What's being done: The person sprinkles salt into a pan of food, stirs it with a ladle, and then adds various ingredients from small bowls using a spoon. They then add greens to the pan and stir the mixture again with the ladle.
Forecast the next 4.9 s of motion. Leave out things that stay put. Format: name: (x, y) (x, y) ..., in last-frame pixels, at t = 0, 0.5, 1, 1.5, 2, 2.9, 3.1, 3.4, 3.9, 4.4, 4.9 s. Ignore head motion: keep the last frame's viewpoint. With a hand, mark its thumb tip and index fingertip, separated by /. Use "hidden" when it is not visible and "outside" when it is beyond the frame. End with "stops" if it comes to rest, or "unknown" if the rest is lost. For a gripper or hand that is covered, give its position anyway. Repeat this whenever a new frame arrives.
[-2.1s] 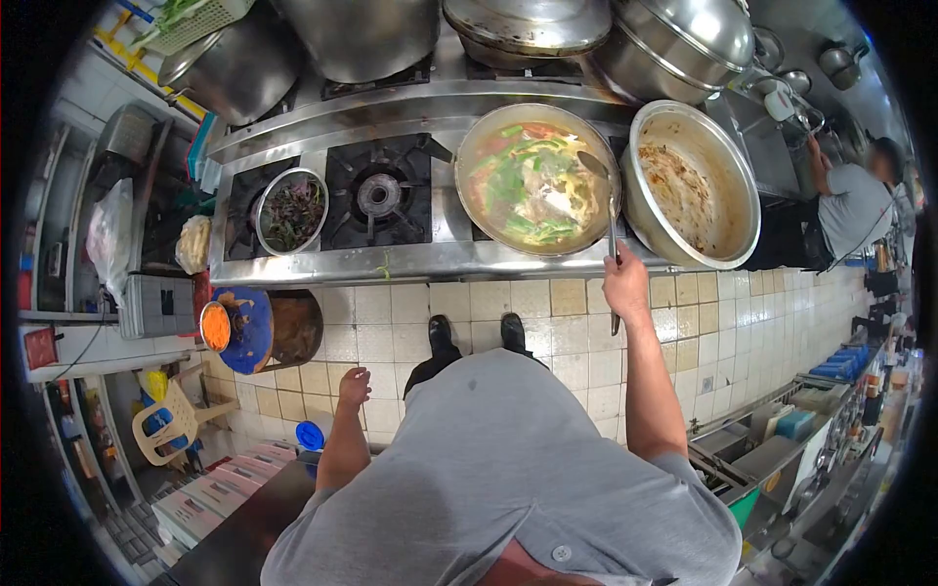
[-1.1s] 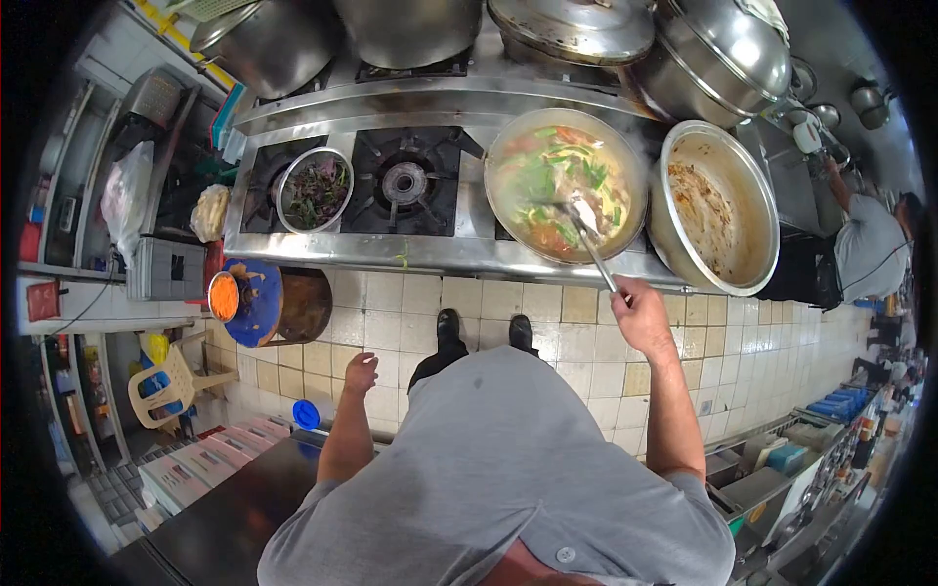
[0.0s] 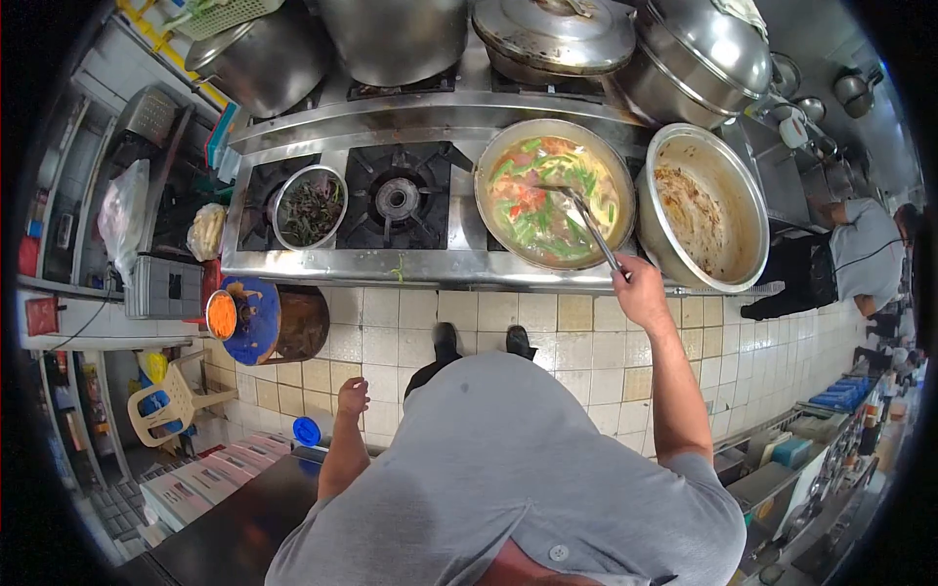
long metal ladle: (594, 231) (613, 283) (605, 281) (586, 270) (572, 273) (612, 250) (630, 265) (644, 272) (638, 266) (641, 252) (641, 232)
left hand: (367, 383)/(364, 379) (373, 369)/(371, 366) (375, 368)/(373, 364) (371, 380)/(369, 376) (367, 377)/(365, 373) (371, 381)/(370, 377) (372, 367)/(370, 363) (369, 367)/(367, 363) (366, 351)/(364, 346) (363, 366)/(361, 363) (366, 363)/(364, 360)
right hand: (619, 273)/(618, 257) (628, 321)/(627, 308) (621, 318)/(617, 305) (600, 303)/(599, 293) (594, 303)/(590, 298) (624, 263)/(613, 261) (644, 269)/(645, 268) (659, 276)/(654, 276) (649, 267)/(644, 267) (651, 254)/(647, 255) (653, 234)/(647, 236)

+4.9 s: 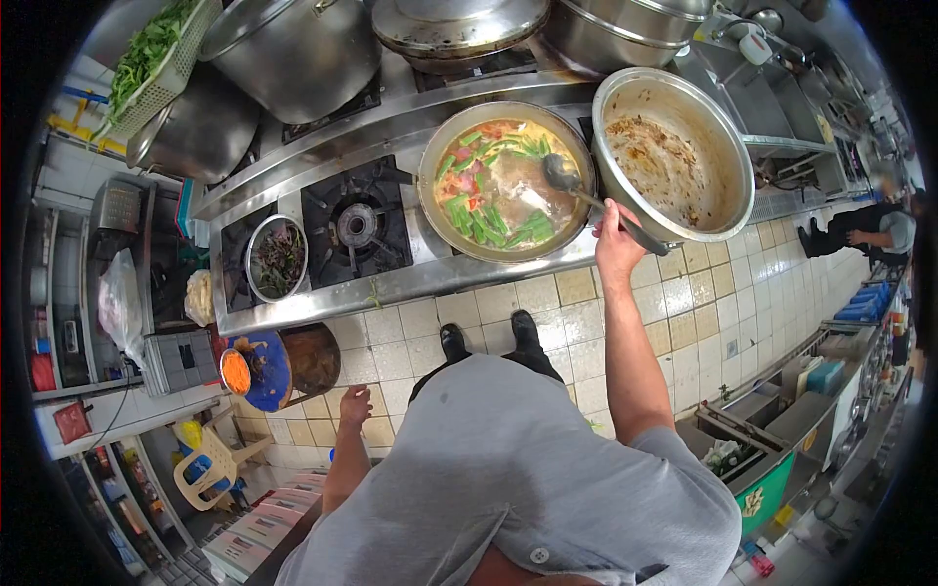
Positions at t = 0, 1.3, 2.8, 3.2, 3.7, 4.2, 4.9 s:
long metal ladle: (598, 204) (549, 159) (503, 236) (540, 272) (724, 328) (808, 239) (736, 242)
left hand: (368, 391)/(366, 388) (371, 406)/(370, 402) (374, 407)/(373, 403) (365, 369)/(366, 365) (385, 360)/(385, 356) (422, 389)/(420, 384) (402, 376)/(401, 373)
right hand: (611, 203)/(606, 205) (549, 159)/(551, 159) (510, 239)/(511, 234) (555, 279)/(554, 273) (741, 342)/(735, 334) (800, 254)/(806, 249) (743, 250)/(743, 244)

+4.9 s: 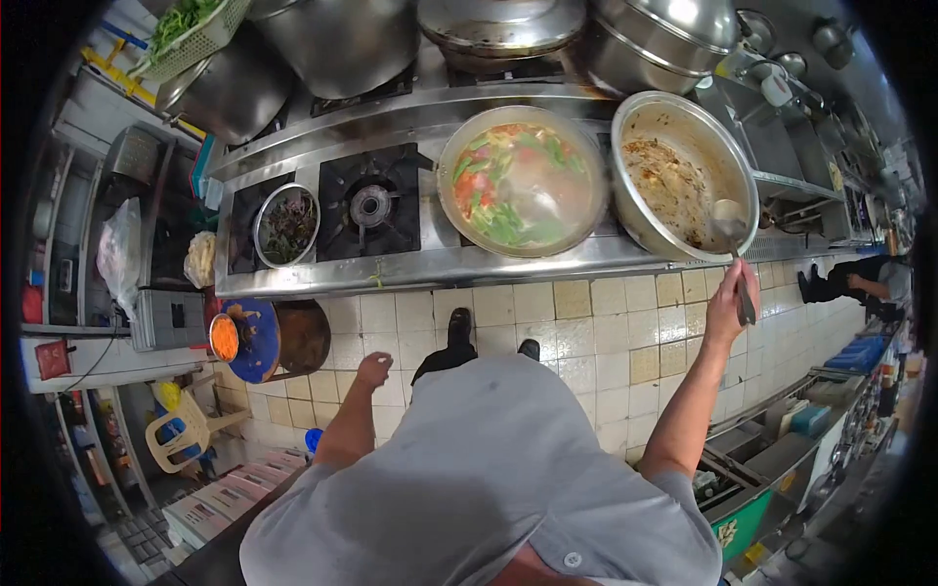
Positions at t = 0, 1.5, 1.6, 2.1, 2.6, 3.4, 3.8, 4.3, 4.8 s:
long metal ladle: (736, 258) (495, 253) (499, 249) (534, 267) (576, 224) (571, 234) (577, 213) (575, 214) (585, 222)
left hand: (392, 360)/(392, 357) (352, 335)/(353, 335) (355, 330)/(355, 330) (356, 327)/(356, 326) (357, 331)/(358, 330) (354, 328)/(354, 327) (355, 329)/(355, 328) (350, 341)/(350, 340) (356, 329)/(356, 326)
right hand: (741, 265)/(742, 262) (499, 272)/(496, 261) (500, 277)/(496, 266) (540, 306)/(532, 294) (582, 248)/(576, 234) (588, 240)/(589, 237) (579, 221)/(581, 215) (588, 218)/(587, 216) (590, 223)/(584, 219)

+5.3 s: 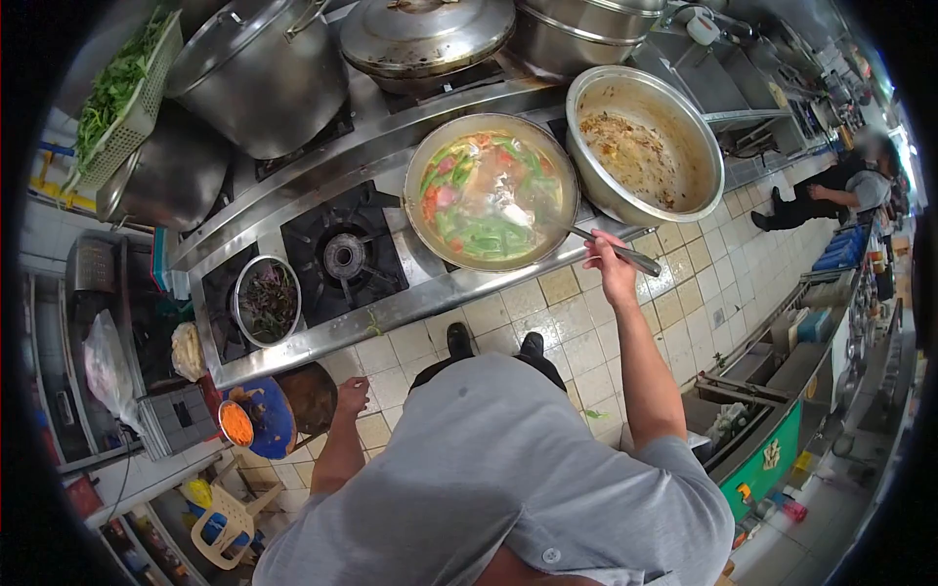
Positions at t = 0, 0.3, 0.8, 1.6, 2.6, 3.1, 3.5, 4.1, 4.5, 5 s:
long metal ladle: (583, 234) (580, 235) (571, 238) (560, 259) (585, 243) (582, 219) (558, 197) (523, 187) (530, 192) (485, 165)
left hand: (367, 382)/(366, 380) (367, 374)/(366, 372) (371, 371)/(370, 370) (368, 375)/(369, 372) (366, 371)/(368, 373) (366, 381)/(367, 380) (369, 387)/(369, 385) (372, 400)/(371, 398) (373, 399)/(372, 397) (368, 393)/(367, 390)
right hand: (602, 238)/(594, 232) (593, 252)/(591, 241) (580, 262)/(576, 251) (561, 279)/(561, 267) (578, 275)/(579, 264) (581, 243)/(582, 232) (560, 214)/(560, 205) (538, 205)/(529, 197) (551, 207)/(536, 195) (495, 169)/(507, 171)

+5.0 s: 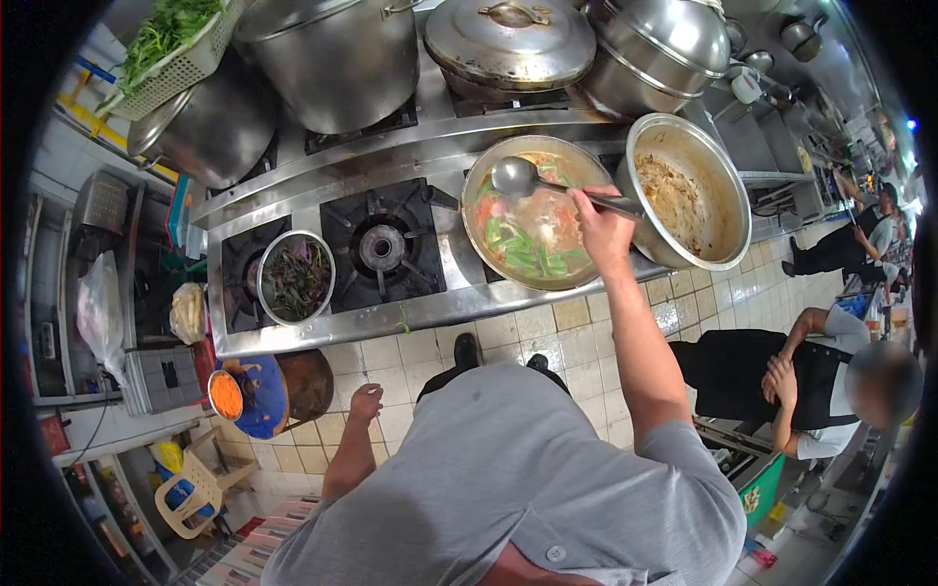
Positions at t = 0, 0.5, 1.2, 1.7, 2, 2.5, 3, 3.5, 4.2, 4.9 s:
long metal ladle: (564, 189) (560, 190) (565, 158) (572, 155) (578, 159) (624, 188) (613, 188) (605, 178) (577, 179) (606, 212)
left hand: (381, 389)/(379, 386) (376, 399)/(375, 396) (389, 402)/(387, 400) (392, 403)/(389, 400) (389, 393)/(387, 390) (390, 409)/(388, 407) stops
right hand: (574, 194)/(582, 199) (571, 181)/(579, 188) (565, 148)/(578, 152) (574, 139)/(587, 144) (582, 131)/(597, 139) (641, 183)/(643, 195) (628, 181)/(632, 194) (619, 169)/(619, 185) (595, 174)/(598, 187) (625, 207)/(625, 218)

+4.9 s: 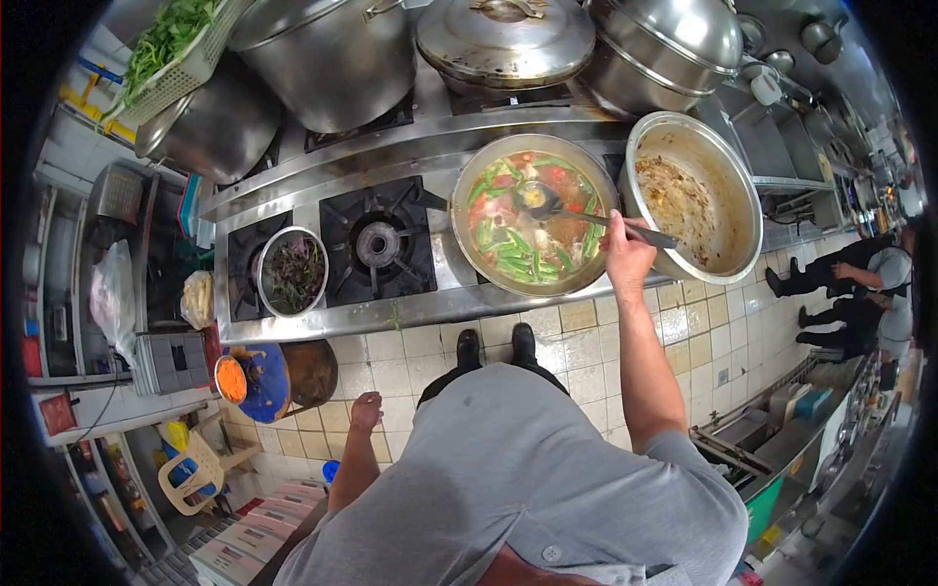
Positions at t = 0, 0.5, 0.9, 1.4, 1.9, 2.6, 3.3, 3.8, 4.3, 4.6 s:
long metal ladle: (594, 218) (579, 203) (570, 186) (558, 188) (554, 192) (628, 275) (664, 521) (698, 461) (569, 334) (518, 309)
left hand: (380, 398)/(379, 394) (379, 398)/(378, 395) (380, 401)/(379, 398) (380, 400)/(379, 398) (375, 395)/(375, 392) (386, 380)/(386, 377) (463, 359)/(461, 356) (467, 383)/(466, 378) (400, 413)/(399, 411) (371, 398)/(370, 397)
right hand: (614, 213)/(614, 225) (599, 200)/(600, 212) (588, 182)/(592, 195) (575, 181)/(580, 192) (572, 185)/(576, 197) (665, 291)/(660, 300) (660, 539)/(654, 535) (703, 492)/(696, 487) (580, 367)/(582, 360) (522, 344)/(521, 333)

